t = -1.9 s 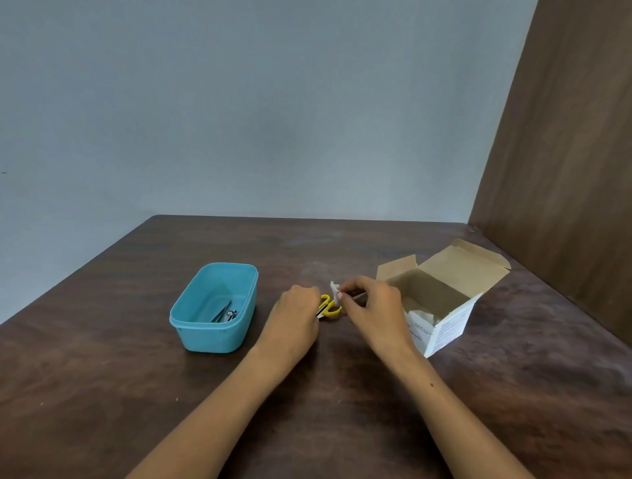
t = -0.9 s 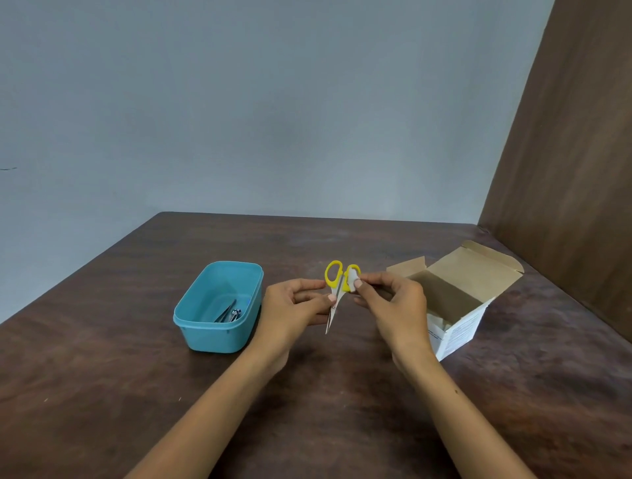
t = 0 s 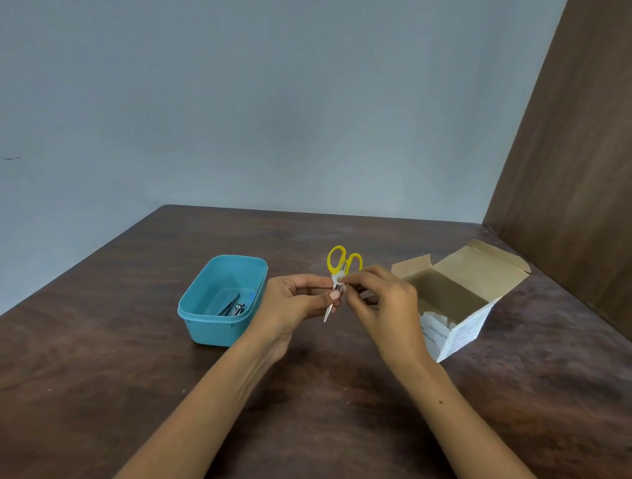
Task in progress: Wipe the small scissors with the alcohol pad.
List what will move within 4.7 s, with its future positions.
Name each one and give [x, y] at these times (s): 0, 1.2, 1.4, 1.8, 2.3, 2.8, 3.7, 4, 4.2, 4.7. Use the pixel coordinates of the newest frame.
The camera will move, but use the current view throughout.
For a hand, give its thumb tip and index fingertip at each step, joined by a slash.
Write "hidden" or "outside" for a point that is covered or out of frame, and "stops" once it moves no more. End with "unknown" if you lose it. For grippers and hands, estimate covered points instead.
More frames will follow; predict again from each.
small yellow-handled scissors: [339, 281] [335, 283] [331, 289] [335, 286] [339, 284] [339, 285] [323, 277] [324, 281] [327, 282] [329, 284]
white alcohol pad: [339, 279] [335, 287] [330, 298] [348, 274] [338, 287] [338, 282] [322, 306] stops
left hand: [338, 297]/[337, 284] [330, 276]/[341, 282] [331, 286]/[334, 290] [336, 284]/[340, 285] [332, 277]/[341, 282] [333, 278]/[343, 283] [325, 282]/[328, 281] [327, 284]/[328, 283] stops
right hand: [344, 285]/[339, 281] [344, 291]/[334, 286] [337, 301]/[329, 297] [355, 275]/[349, 268] [341, 287]/[335, 283] [343, 285]/[337, 280] [326, 313]/[322, 312] [328, 320]/[323, 316] [331, 309]/[324, 304] [333, 309]/[324, 305]

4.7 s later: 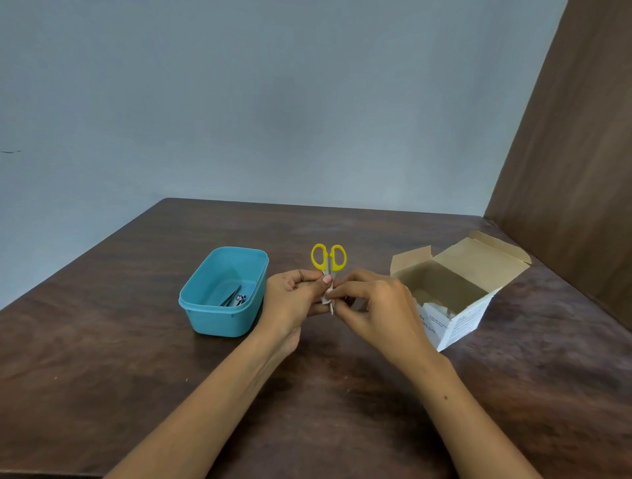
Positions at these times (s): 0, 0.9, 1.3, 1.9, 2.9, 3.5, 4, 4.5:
small yellow-handled scissors: [330, 276] [335, 276] [341, 277] [346, 288] [341, 276] [343, 272] [342, 275] [335, 278]
white alcohol pad: [327, 297] [357, 275] [346, 274] [344, 279] [357, 262] [346, 276] [344, 278] [341, 287]
left hand: [330, 277]/[330, 277] [335, 284]/[341, 279] [343, 284]/[348, 282] [353, 309]/[359, 293] [347, 298]/[351, 277] [348, 296]/[354, 276] [348, 298]/[353, 278] [340, 280]/[348, 280]
right hand: [333, 299]/[324, 296] [362, 272]/[359, 272] [348, 278]/[343, 272] [349, 287]/[344, 282] [365, 268]/[358, 264] [355, 277]/[350, 272] [351, 279]/[348, 276] [345, 285]/[340, 283]

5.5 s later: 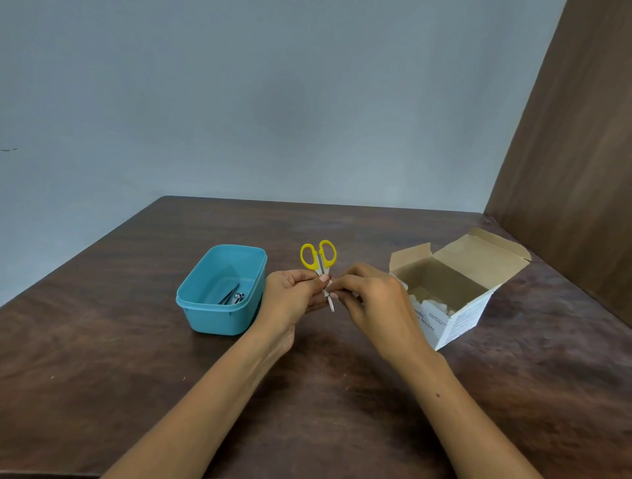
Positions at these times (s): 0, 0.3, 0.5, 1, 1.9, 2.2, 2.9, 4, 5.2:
small yellow-handled scissors: [323, 274] [319, 270] [322, 273] [324, 266] [324, 262] [326, 263] [338, 279] stops
white alcohol pad: [327, 291] [322, 304] [325, 295] [337, 289] [330, 293] [334, 296] [365, 261] [352, 265] [355, 270]
left hand: [328, 277]/[335, 280] [323, 275]/[332, 277] [326, 276]/[333, 281] [330, 270]/[336, 271] [328, 266]/[335, 266] [330, 266]/[335, 267] [340, 279]/[344, 280] [340, 279]/[349, 281] [337, 279]/[344, 279]
right hand: [334, 293]/[327, 290] [330, 310]/[323, 309] [332, 296]/[324, 290] [343, 290]/[338, 284] [338, 293]/[334, 288] [337, 295]/[332, 293] [373, 257]/[368, 249] [360, 272]/[351, 267] [358, 275]/[363, 272]

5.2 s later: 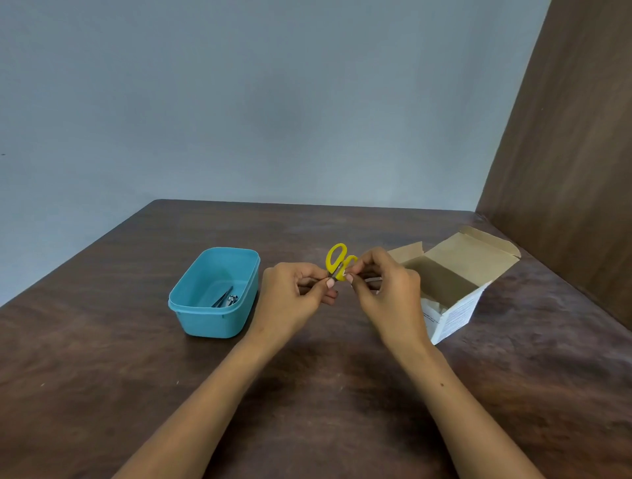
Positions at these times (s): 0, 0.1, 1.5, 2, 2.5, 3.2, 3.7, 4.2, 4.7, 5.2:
white alcohol pad: [348, 270] [349, 271] [349, 250] [354, 249] [357, 253] [349, 259] [362, 257] [353, 258] [355, 255] [348, 258]
left hand: [330, 280]/[337, 279] [330, 280]/[336, 279] [333, 271]/[338, 275] [336, 273]/[341, 277] [340, 275]/[346, 280] [329, 279]/[334, 282] [324, 275]/[330, 274] [319, 272]/[325, 267] [329, 276]/[335, 278] [327, 270]/[332, 277]
right hand: [351, 274]/[356, 271] [355, 275]/[355, 274] [358, 260]/[370, 267] [362, 259]/[376, 266] [352, 265]/[374, 261] [351, 270]/[371, 260] [366, 260]/[385, 252] [364, 259]/[351, 250] [367, 261]/[361, 252] [358, 269]/[348, 262]

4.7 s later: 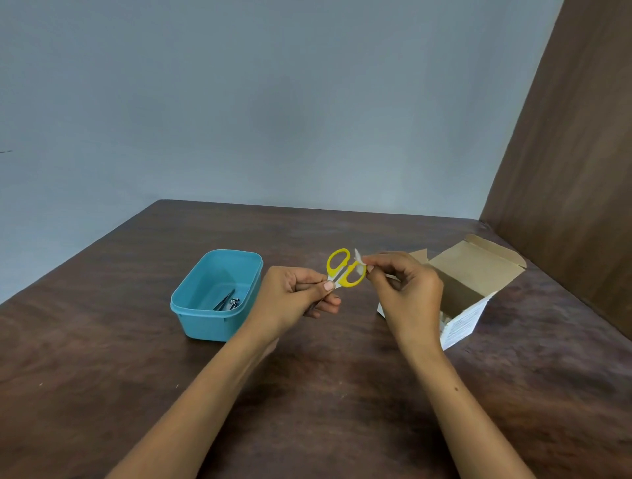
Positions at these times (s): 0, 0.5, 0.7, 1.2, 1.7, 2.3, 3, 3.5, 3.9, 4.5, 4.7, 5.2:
small yellow-handled scissors: [333, 282] [329, 278] [328, 275] [334, 283] [330, 289] [338, 290] [333, 294] [336, 298] [336, 300] [331, 286] [333, 286] [327, 276]
white alcohol pad: [359, 261] [352, 264] [351, 266] [355, 272] [366, 259] [347, 269] [360, 257] [348, 266] [357, 263] [356, 270] [375, 257] [371, 258]
left hand: [332, 282]/[338, 284] [330, 275]/[336, 282] [327, 275]/[328, 281] [334, 285]/[335, 291] [333, 285]/[334, 288] [342, 291]/[343, 290] [342, 303]/[334, 296] [343, 299]/[343, 299] [341, 301]/[341, 302] [336, 284]/[336, 276] [339, 285]/[339, 275] [330, 274]/[331, 260]
right hand: [372, 268]/[365, 258] [362, 275]/[352, 268] [361, 271]/[354, 267] [364, 273]/[367, 265] [382, 266]/[388, 258] [356, 278]/[356, 277] [370, 266]/[366, 260] [358, 279]/[352, 272] [369, 272]/[362, 263] [360, 270]/[357, 265] [382, 262]/[379, 251] [379, 264]/[373, 247]

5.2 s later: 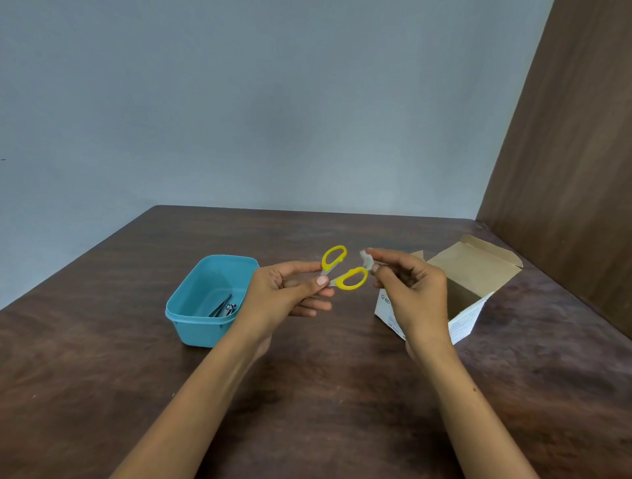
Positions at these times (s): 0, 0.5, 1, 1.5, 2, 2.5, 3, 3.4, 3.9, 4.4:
small yellow-handled scissors: [324, 281] [344, 305] [332, 288] [341, 301] [340, 288] [331, 285] [338, 296] [338, 296] [336, 289] [316, 275]
white alcohol pad: [367, 261] [369, 260] [369, 261] [362, 264] [363, 255] [345, 275] [354, 263] [348, 269] [361, 262] [351, 268]
left hand: [326, 278]/[327, 263] [352, 309]/[354, 295] [339, 289]/[332, 260] [348, 310]/[342, 276] [344, 290]/[352, 289] [334, 287]/[342, 285] [344, 299]/[350, 301] [342, 299]/[348, 301] [339, 289]/[348, 291] [319, 277]/[325, 279]
right hand: [375, 267]/[369, 250] [376, 269]/[372, 258] [377, 270]/[377, 262] [371, 270]/[371, 264] [375, 266]/[369, 257] [354, 284]/[348, 276] [366, 275]/[360, 265] [357, 279]/[353, 272] [366, 271]/[368, 264] [359, 273]/[356, 268]

